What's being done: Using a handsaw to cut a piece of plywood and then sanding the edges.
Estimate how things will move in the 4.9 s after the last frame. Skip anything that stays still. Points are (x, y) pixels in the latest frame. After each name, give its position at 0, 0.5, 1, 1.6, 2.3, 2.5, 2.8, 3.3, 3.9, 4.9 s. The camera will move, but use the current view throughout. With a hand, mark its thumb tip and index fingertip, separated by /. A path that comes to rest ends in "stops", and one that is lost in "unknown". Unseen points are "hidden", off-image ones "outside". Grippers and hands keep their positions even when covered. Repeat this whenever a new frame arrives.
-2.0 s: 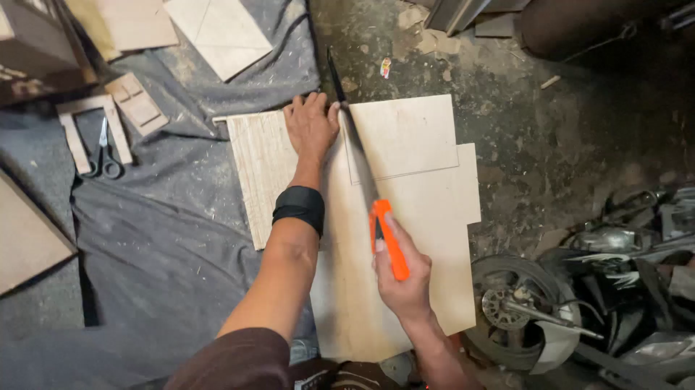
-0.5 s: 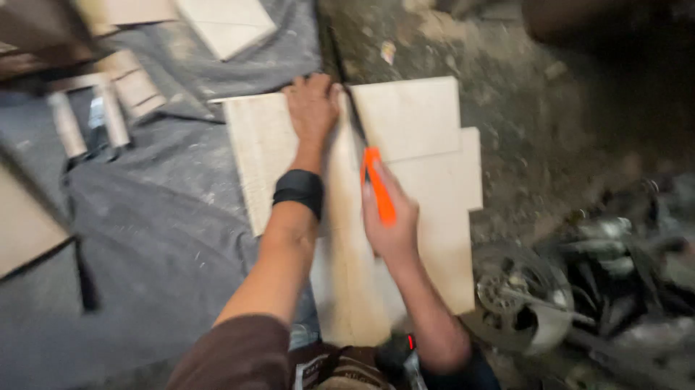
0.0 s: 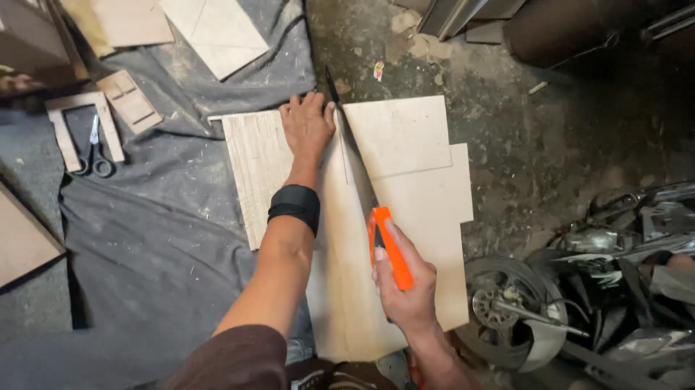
handsaw with orange handle: (369, 195) (367, 179) (354, 150) (368, 194) (368, 187) (368, 177) (373, 200) (366, 176) (372, 206) (368, 181)
right hand: (378, 255)/(384, 224) (377, 228)/(384, 206) (360, 198)/(367, 174) (377, 234)/(381, 206) (377, 238)/(383, 213) (374, 224)/(380, 202) (381, 254)/(386, 225) (368, 220)/(373, 193) (378, 259)/(382, 225) (374, 214)/(379, 191)

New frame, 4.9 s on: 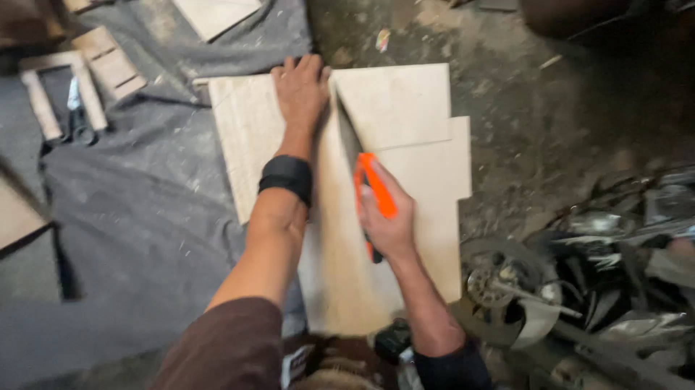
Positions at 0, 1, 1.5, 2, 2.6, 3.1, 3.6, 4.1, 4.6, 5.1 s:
handsaw with orange handle: (361, 154) (362, 178) (366, 183) (375, 199) (356, 162) (362, 154) (360, 132) (365, 134) (491, 225) (563, 196)
large notched plywood sheet with pencil lines: (371, 195) (374, 201) (374, 188) (376, 190) (369, 179) (366, 186) (365, 182) (360, 190) (364, 190) (367, 199)
left hand: (328, 69)/(318, 69) (327, 78)/(322, 75) (329, 74)/(314, 59) (326, 87)/(313, 63) (327, 76)/(315, 56) (326, 83)/(311, 59) (327, 81)/(316, 62) (314, 88)/(307, 54) (320, 84)/(314, 57) (344, 96)/(322, 65)
right hand: (366, 190)/(372, 165) (369, 229)/(374, 196) (375, 231)/(381, 199) (385, 252)/(388, 218) (360, 207)/(363, 177) (373, 140)/(366, 130) (368, 103)/(361, 111) (402, 81)/(375, 110) (679, 299)/(607, 242) (575, 247)/(606, 217)

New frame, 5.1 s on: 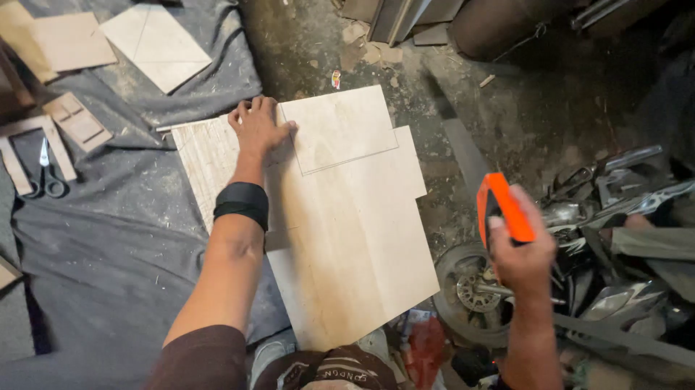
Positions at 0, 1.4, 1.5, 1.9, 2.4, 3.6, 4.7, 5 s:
handsaw with orange handle: (480, 179) (426, 210) (422, 211) (400, 210) (404, 194) (328, 199) (320, 195) (318, 197)
large notched plywood sheet with pencil lines: (331, 217) (246, 236) (251, 239) (250, 234) (245, 237) (226, 238) (220, 234) (221, 234)
left hand: (295, 127)/(273, 104) (152, 120)/(128, 121) (179, 116)/(154, 101) (310, 157)/(303, 129) (312, 166)/(302, 138) (290, 175)/(271, 142) (285, 173)/(276, 144) (286, 175)/(278, 145)
right hand: (498, 220)/(515, 190) (445, 246)/(454, 222) (442, 246)/(451, 221) (420, 243)/(428, 218) (422, 235)/(431, 209) (345, 237)/(356, 209) (333, 230)/(341, 205) (333, 232)/(340, 205)

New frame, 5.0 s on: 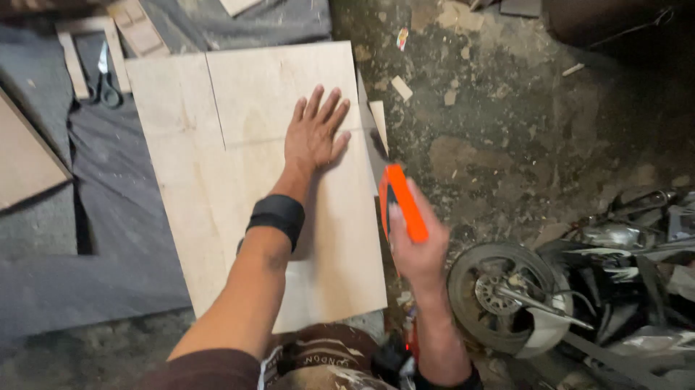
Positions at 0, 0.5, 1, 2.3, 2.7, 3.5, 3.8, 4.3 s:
handsaw with orange handle: (387, 168) (383, 151) (377, 121) (380, 155) (376, 147) (380, 178) (376, 155) (380, 170)
right hand: (396, 210)/(410, 182) (392, 192)/(405, 166) (384, 149)/(393, 125) (385, 199)/(398, 176) (382, 192)/(398, 167) (384, 224)/(399, 198) (381, 200)/(395, 173) (384, 209)/(396, 184)

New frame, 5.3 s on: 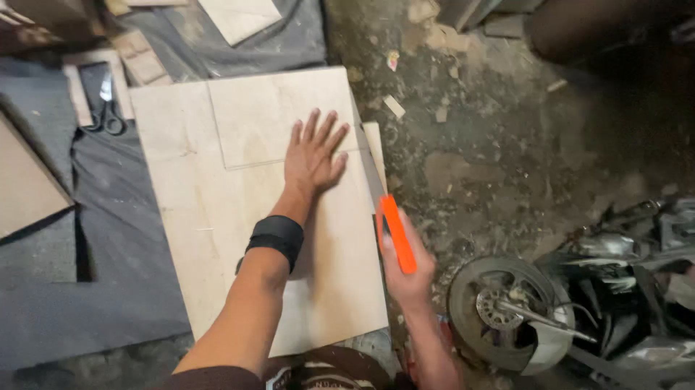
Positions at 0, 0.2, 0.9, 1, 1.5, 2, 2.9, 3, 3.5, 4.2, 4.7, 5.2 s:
handsaw with orange handle: (381, 193) (376, 161) (381, 182) (373, 156) (383, 177) (391, 189) (380, 156) (385, 182) (388, 151) (389, 134) (386, 117) hidden
large notched plywood sheet with pencil lines: (268, 206) (265, 189) (268, 201) (268, 203) (270, 203) (271, 200) (266, 200) (261, 217) (266, 193) (260, 192) (264, 193) (274, 194)
right hand: (390, 228)/(402, 203) (380, 213)/(392, 191) (384, 217)/(397, 192) (373, 189)/(384, 163) (388, 216)/(401, 190) (400, 229)/(411, 204) (386, 161)/(383, 147) (396, 172)/(391, 159) (405, 120)/(393, 128) (417, 112)/(412, 87) (396, 86)/(392, 79) unknown

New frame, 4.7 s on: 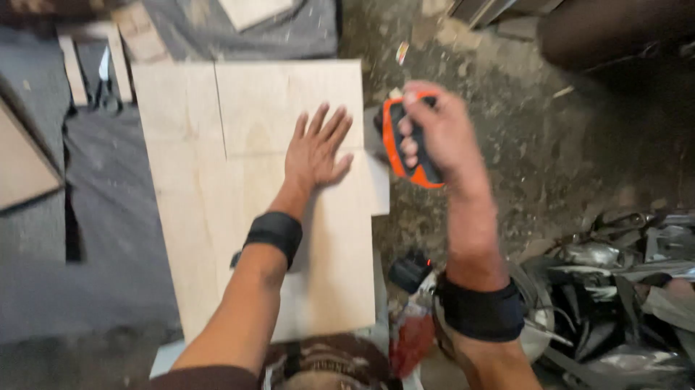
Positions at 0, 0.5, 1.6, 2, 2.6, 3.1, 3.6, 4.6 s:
handsaw with orange handle: (394, 132) hidden (442, 237) (489, 261) (460, 256) (473, 240) (477, 244) (524, 200)
large notched plywood sheet with pencil lines: (263, 195) (273, 196) (278, 188) (326, 204) (338, 206) (346, 201) (360, 202) (401, 193)
left hand: (350, 162)/(349, 120) (354, 161)/(352, 120) (184, 201)/(195, 205) (245, 256)/(251, 245) (293, 286)/(303, 283) (259, 266)/(254, 272) (217, 201)/(217, 201) (315, 170)/(305, 149)

